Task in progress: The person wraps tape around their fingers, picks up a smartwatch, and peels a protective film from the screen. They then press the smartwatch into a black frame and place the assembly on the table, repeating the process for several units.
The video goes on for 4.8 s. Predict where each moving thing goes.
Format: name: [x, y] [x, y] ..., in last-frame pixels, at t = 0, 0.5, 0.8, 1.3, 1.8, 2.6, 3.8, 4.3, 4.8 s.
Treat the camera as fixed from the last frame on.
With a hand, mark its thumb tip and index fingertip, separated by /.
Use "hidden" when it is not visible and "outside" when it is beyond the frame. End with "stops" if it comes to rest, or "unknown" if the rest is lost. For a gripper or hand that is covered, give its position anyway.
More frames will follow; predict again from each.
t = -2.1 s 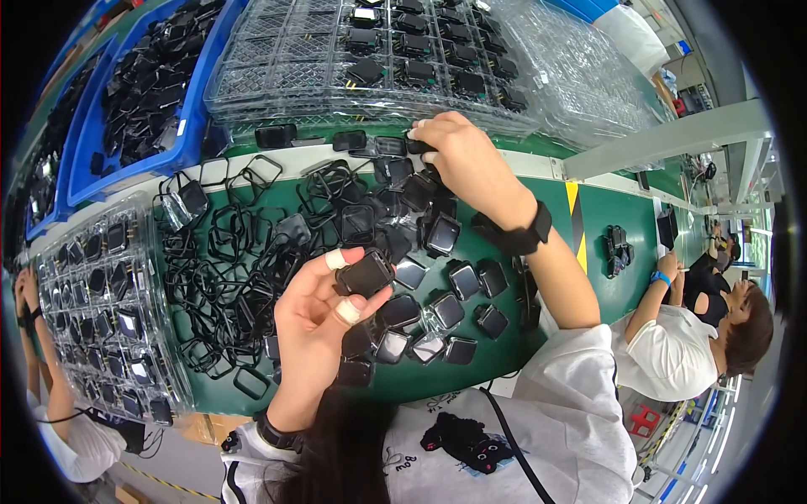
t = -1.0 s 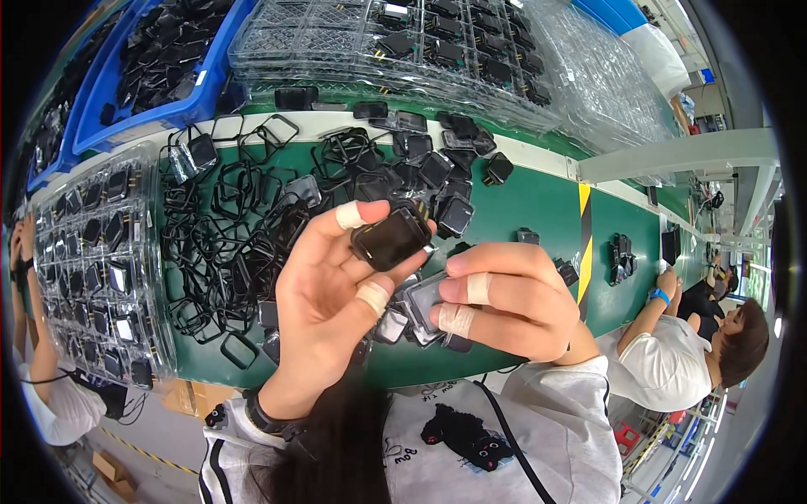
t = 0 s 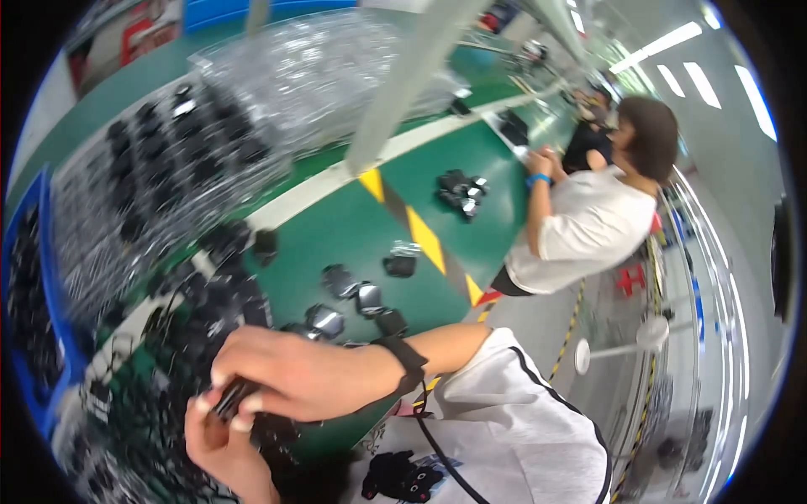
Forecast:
black smartwatch body: [235, 398] [248, 399] [273, 403] [295, 402] [429, 297] hidden [374, 324] stops
tinted watch screen cover: [237, 401] [251, 401] [275, 404] [296, 403] [428, 299] hidden hidden hidden hidden
black smartwatch body: hidden hidden hidden hidden [342, 393] [285, 399] [221, 400] [185, 390] [208, 389]
tinted watch screen cover: hidden hidden hidden hidden hidden hidden hidden [226, 337] [248, 401]
left hand: [238, 406]/[209, 389] [251, 404]/[221, 389] [268, 405]/[254, 398] [284, 405]/[272, 387] [339, 391]/[328, 364] [287, 415]/[274, 372] [209, 414]/[200, 380] [190, 407]/[167, 375] [223, 407]/[184, 367]
right hand: [251, 409]/[227, 384] [275, 396]/[248, 380] [277, 400]/[272, 386] [314, 409]/[300, 380] [427, 295]/[429, 280] [296, 359]/[271, 342] [218, 373]/[209, 363] [238, 334]/[212, 318] [278, 390]/[249, 403]

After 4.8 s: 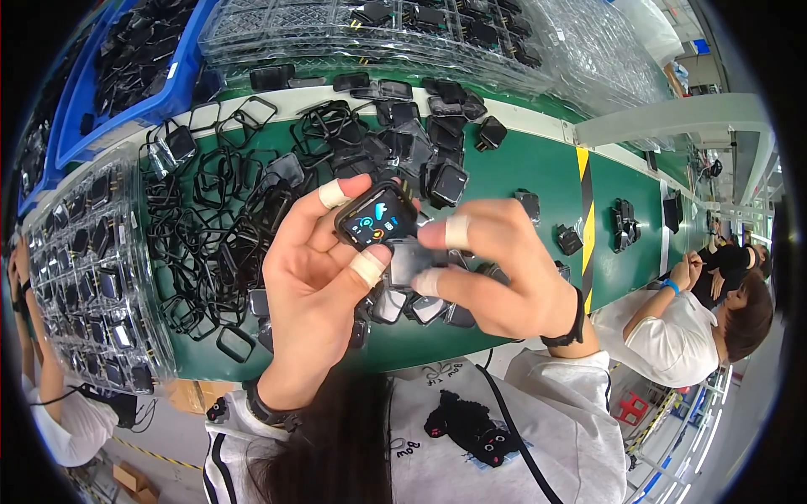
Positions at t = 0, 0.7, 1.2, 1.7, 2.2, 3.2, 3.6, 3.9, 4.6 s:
black smartwatch body: [376, 218] [415, 243] [388, 247] [406, 287] [404, 290] [402, 285] [401, 281] [386, 250] [395, 278]
tinted watch screen cover: [414, 261] [429, 251] [443, 290] [428, 292] [421, 295] [416, 289] [413, 287] [427, 278] [411, 286]
left hand: [382, 248]/[358, 176] [412, 287]/[405, 203] [376, 289]/[383, 218] [398, 299]/[409, 272] [390, 292]/[407, 267] [390, 293]/[406, 263] [366, 283]/[400, 257] [366, 283]/[390, 223] [384, 298]/[406, 248]
right hand: [450, 270]/[429, 265] [444, 261]/[449, 224] [477, 312]/[479, 314] [451, 291]/[450, 315] [440, 296]/[449, 320] [437, 299]/[437, 312] [443, 301]/[436, 304] [452, 302]/[452, 298] [439, 308]/[429, 311]

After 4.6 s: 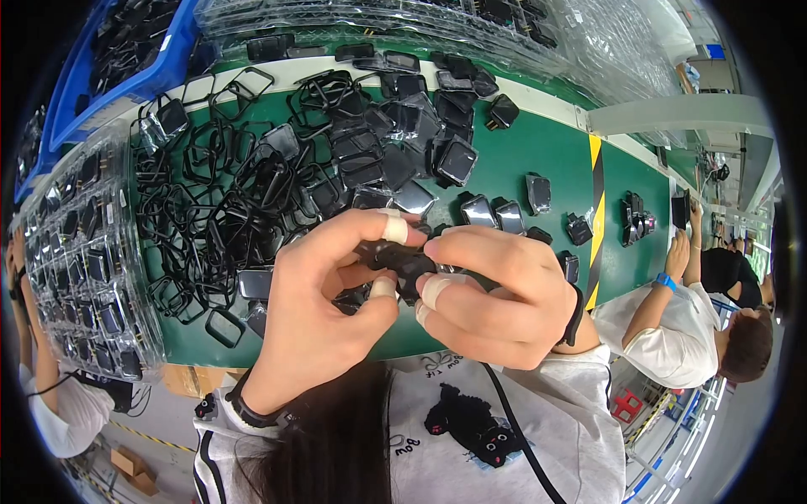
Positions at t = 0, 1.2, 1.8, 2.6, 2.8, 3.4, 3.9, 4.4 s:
black smartwatch body: [396, 260] [410, 224] [414, 234] [419, 253] [427, 271] [516, 283] [546, 279] [535, 293]
tinted watch screen cover: [414, 270] [421, 237] [418, 237] [419, 256] [427, 274] [516, 284] [546, 279] [535, 293]
left hand: [384, 282]/[410, 228] [387, 260]/[406, 184] [385, 264]/[407, 186] [382, 251]/[394, 223] [387, 259]/[402, 242] [439, 261]/[477, 234] [496, 304]/[521, 262] [501, 278]/[521, 232]
right hand: [443, 295]/[433, 299] [438, 238]/[445, 212] [433, 230]/[431, 196] [412, 261]/[431, 235] [417, 276]/[438, 251] [468, 277]/[495, 251] [527, 283]/[538, 264] [539, 246]/[550, 224]

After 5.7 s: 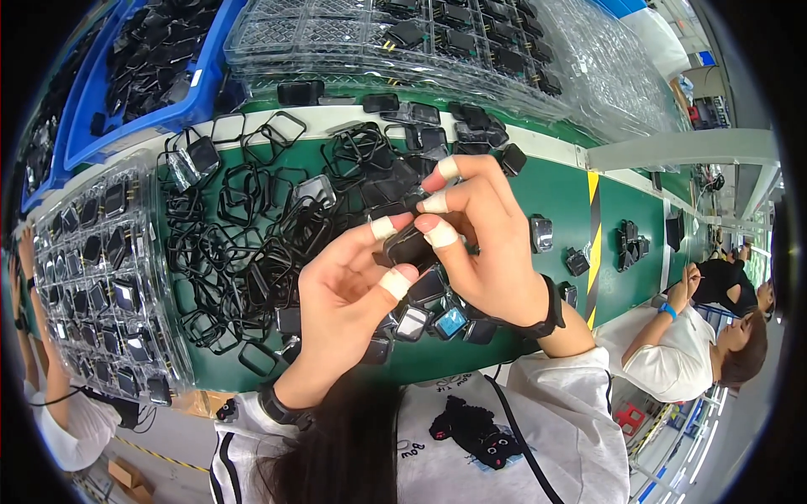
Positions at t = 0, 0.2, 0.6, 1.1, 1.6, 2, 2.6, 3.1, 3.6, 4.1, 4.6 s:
black smartwatch body: [409, 246] [416, 247] [379, 233] [367, 222] [400, 205] [405, 220] [449, 252] [446, 260] [445, 265] [453, 278] [460, 291]
tinted watch screen cover: hidden hidden hidden [461, 161] [424, 252] [430, 253] [454, 260] [443, 260] [440, 265] [446, 277] [451, 288]
left hand: [410, 273]/[400, 212] [415, 271]/[408, 213] [369, 246]/[358, 201] [357, 234]/[349, 190] [407, 239]/[372, 170] [405, 257]/[378, 175] [435, 283]/[434, 208] [442, 290]/[436, 217] [429, 275]/[427, 242] [441, 289]/[436, 266] [412, 281]/[420, 254]
right hand: [430, 218]/[431, 204] [437, 225]/[439, 207] [462, 183]/[454, 168] [482, 173]/[479, 156] [449, 239]/[454, 197] [466, 244]/[461, 208] [471, 271]/[481, 244] [459, 267]/[471, 240] [450, 280]/[454, 243] [445, 296]/[462, 264] [455, 296]/[468, 272]

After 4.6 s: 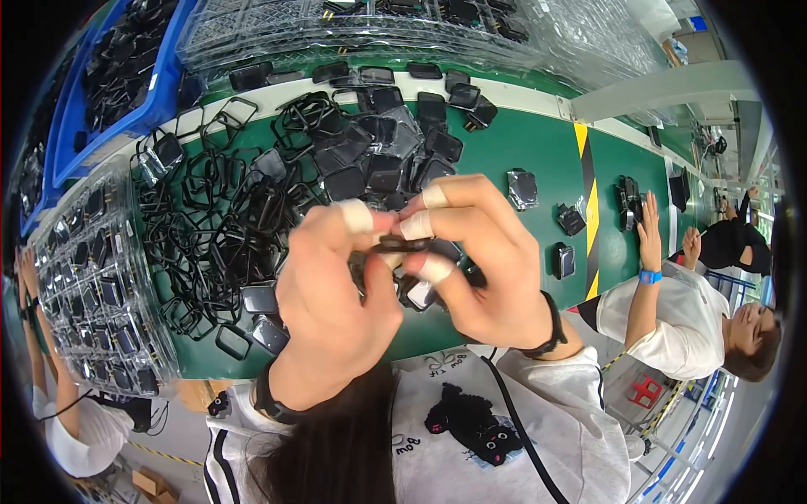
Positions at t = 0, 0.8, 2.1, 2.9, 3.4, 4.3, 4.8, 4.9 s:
black smartwatch body: hidden [294, 240] hidden [212, 244] [293, 240] [292, 238] [260, 225] [253, 229]
left hand: [363, 244]/[353, 208] [282, 247]/[278, 193] [472, 265]/[486, 218] [242, 256]/[205, 198] [298, 270]/[287, 188] [279, 266]/[300, 193] [243, 253]/[259, 184] [236, 258]/[252, 183]
right hand: [412, 257]/[415, 225] [431, 115]/[416, 98] [510, 210]/[513, 198] [354, 196]/[331, 194] [301, 211]/[287, 197] [433, 117]/[422, 95] [436, 121]/[403, 104] [430, 123]/[397, 110]

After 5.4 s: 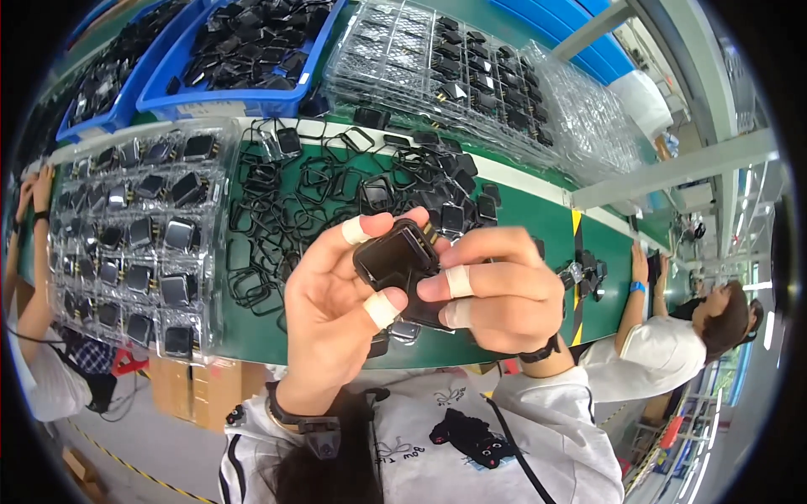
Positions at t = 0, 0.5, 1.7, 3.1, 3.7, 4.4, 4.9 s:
black smartwatch body: [396, 255] [398, 266] [443, 275] [526, 327] hidden hidden hidden
tinted watch screen cover: [426, 302] [450, 295] [446, 279] [526, 327] hidden hidden hidden
left hand: [399, 295]/[382, 211] [407, 300]/[389, 224] [436, 286]/[427, 235] [449, 277]/[429, 248] [458, 327]/[458, 311] [463, 297]/[466, 276] [439, 298]/[457, 269]
right hand: [439, 315]/[444, 311] [447, 320]/[456, 311] [449, 293]/[451, 250] [511, 339]/[535, 309] [513, 322]/[511, 298] [506, 299]/[501, 275] [492, 313]/[497, 286]

